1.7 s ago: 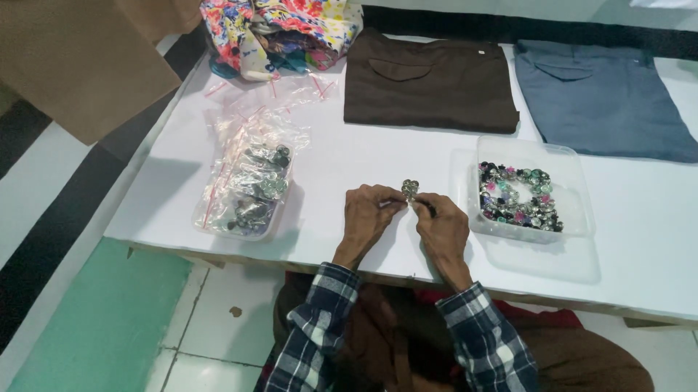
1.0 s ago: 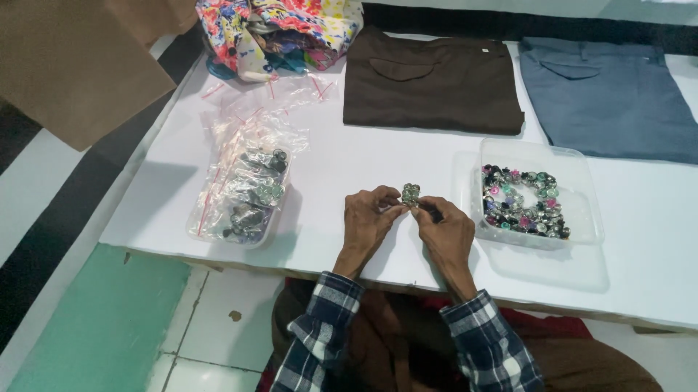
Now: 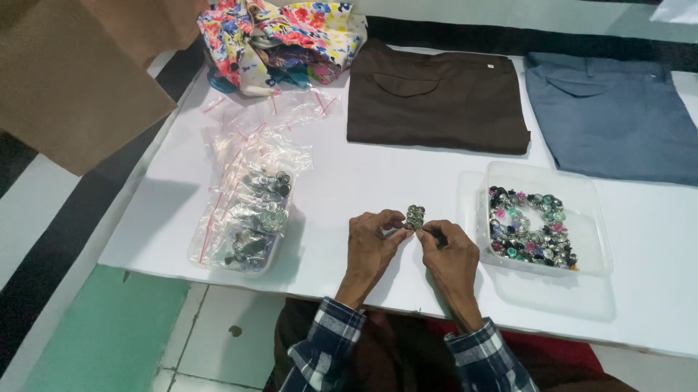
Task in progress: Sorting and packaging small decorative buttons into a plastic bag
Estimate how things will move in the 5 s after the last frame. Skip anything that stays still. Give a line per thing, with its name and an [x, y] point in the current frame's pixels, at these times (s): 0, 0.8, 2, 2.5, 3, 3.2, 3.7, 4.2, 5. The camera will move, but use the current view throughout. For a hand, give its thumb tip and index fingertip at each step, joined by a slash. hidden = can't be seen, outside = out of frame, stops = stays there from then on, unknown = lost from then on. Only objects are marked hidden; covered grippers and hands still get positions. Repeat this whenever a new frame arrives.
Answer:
small clear zip bag: hidden hidden hidden hidden hidden [329, 139] [380, 165] [390, 181] [407, 174]
left hand: [411, 233]/[404, 220] [410, 234]/[404, 221] [337, 210]/[325, 180] [326, 203]/[319, 190] [334, 205]/[321, 187] [331, 204]/[319, 181] [366, 175]/[349, 158] [401, 183]/[394, 180] [389, 188]/[393, 183]
right hand: [419, 235]/[424, 229] [419, 234]/[425, 230] [340, 181]/[333, 169] [321, 156]/[315, 152] [323, 157]/[323, 154] [337, 150]/[337, 145] [406, 156]/[397, 138] [437, 152]/[443, 129] [423, 191]/[418, 169]

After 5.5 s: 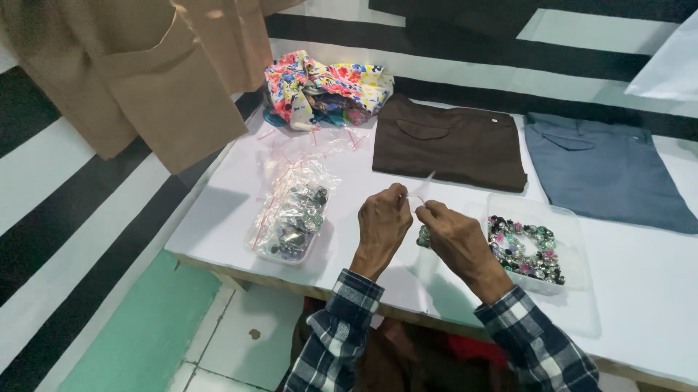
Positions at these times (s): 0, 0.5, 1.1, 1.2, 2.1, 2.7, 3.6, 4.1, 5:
small clear zip bag: [420, 193] [424, 196] [430, 216] [430, 217] [433, 231] [432, 239] [387, 235] [395, 235] [401, 240]
left hand: [400, 200]/[405, 197] [409, 212]/[411, 196] [420, 206]/[424, 206] [422, 200]/[423, 205] [424, 230]/[431, 230] [422, 242]/[427, 238] [384, 223]/[387, 220] [392, 226]/[392, 225] [398, 227]/[400, 225]
right hand: [437, 221]/[418, 213] [430, 218]/[435, 207] [427, 220]/[422, 198] [429, 217]/[428, 192] [451, 228]/[445, 222] [444, 242]/[437, 243] [424, 244]/[419, 237] [420, 251]/[420, 247] [422, 255]/[425, 249]

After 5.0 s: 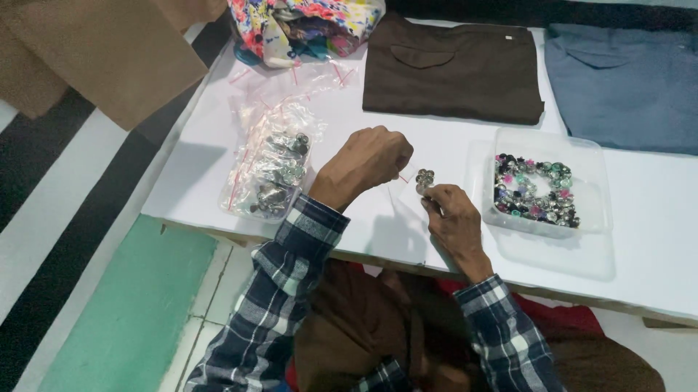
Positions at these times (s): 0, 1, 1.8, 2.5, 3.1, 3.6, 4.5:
bunch of green-silver decorative buttons: [424, 181] [421, 183] [425, 185] [409, 179] [410, 189] [415, 192] [405, 186]
left hand: [394, 174]/[395, 172] [383, 164]/[382, 169] [386, 161]/[383, 166] [388, 171]/[391, 173] [401, 179]/[403, 182] [399, 181]/[401, 180] [384, 173]/[385, 174]
right hand: [423, 202]/[426, 196] [425, 194]/[431, 177] [436, 204]/[433, 194] [407, 180]/[410, 163] [418, 185]/[412, 184] [429, 185]/[423, 176] [405, 178]/[404, 172]

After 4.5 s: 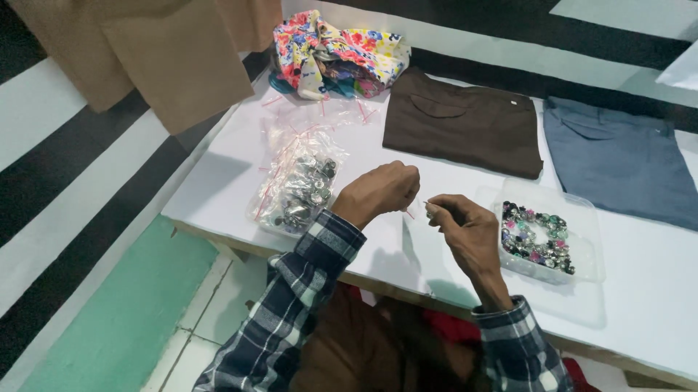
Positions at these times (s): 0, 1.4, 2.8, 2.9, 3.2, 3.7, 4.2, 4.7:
small clear zip bag: [410, 213] [406, 211] [428, 203] [429, 203] [424, 210] [423, 206] [412, 207] [414, 206]
left hand: [405, 201]/[406, 201] [399, 201]/[405, 202] [426, 205]/[437, 189] [428, 205]/[440, 184] [427, 208]/[431, 196] [428, 199]/[432, 190] [411, 195]/[412, 189] [411, 194]/[413, 187]
right hand: [428, 206]/[427, 201] [438, 227]/[439, 219] [435, 214]/[438, 199] [435, 214]/[439, 199] [435, 217]/[434, 207] [432, 212]/[430, 205] [450, 214]/[447, 204] [441, 201]/[441, 194]

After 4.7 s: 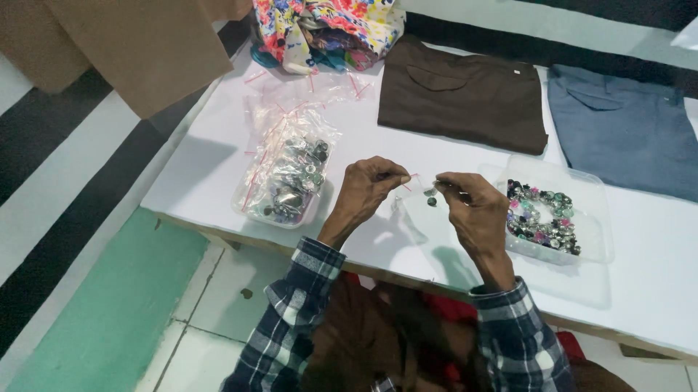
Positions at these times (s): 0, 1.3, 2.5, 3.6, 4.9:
bunch of green-silver decorative buttons: [432, 194] [429, 192] [396, 190] [404, 189] [411, 208]
left hand: [406, 178]/[409, 171] [403, 176]/[404, 169] [399, 174]/[401, 168] [408, 175]/[410, 170] [422, 197]/[426, 177]
right hand: [439, 184]/[438, 177] [430, 207]/[432, 198] [428, 193]/[427, 189] [426, 181]/[423, 177] [428, 182]/[431, 177]

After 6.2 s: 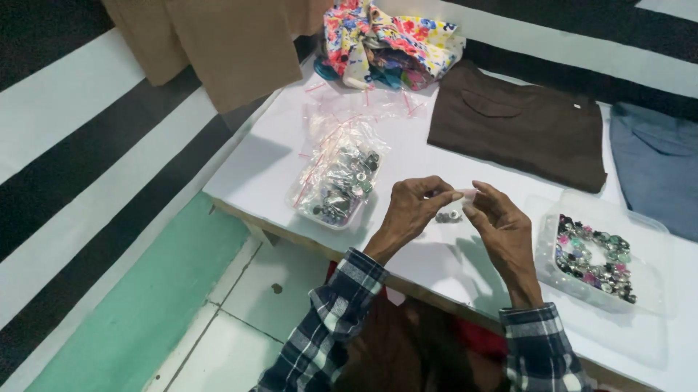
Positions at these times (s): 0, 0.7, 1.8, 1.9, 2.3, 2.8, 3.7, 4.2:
bunch of green-silver decorative buttons: [448, 217] [337, 176] hidden hidden hidden hidden hidden hidden
small clear zip bag: [453, 207] [333, 167] hidden hidden hidden hidden hidden hidden
left hand: [457, 196]/[456, 195] [317, 155]/[314, 163] [299, 160]/[297, 152] [301, 160]/[299, 152] [297, 160]/[288, 152] [354, 213]/[340, 196] [557, 225]/[563, 229] [548, 226]/[558, 225]
right hand: [464, 210]/[475, 183] [342, 181]/[339, 160] [329, 187]/[327, 156] [328, 187]/[328, 157] [336, 187]/[336, 152] [409, 195]/[412, 173] [593, 244]/[584, 233] [588, 246]/[578, 239]

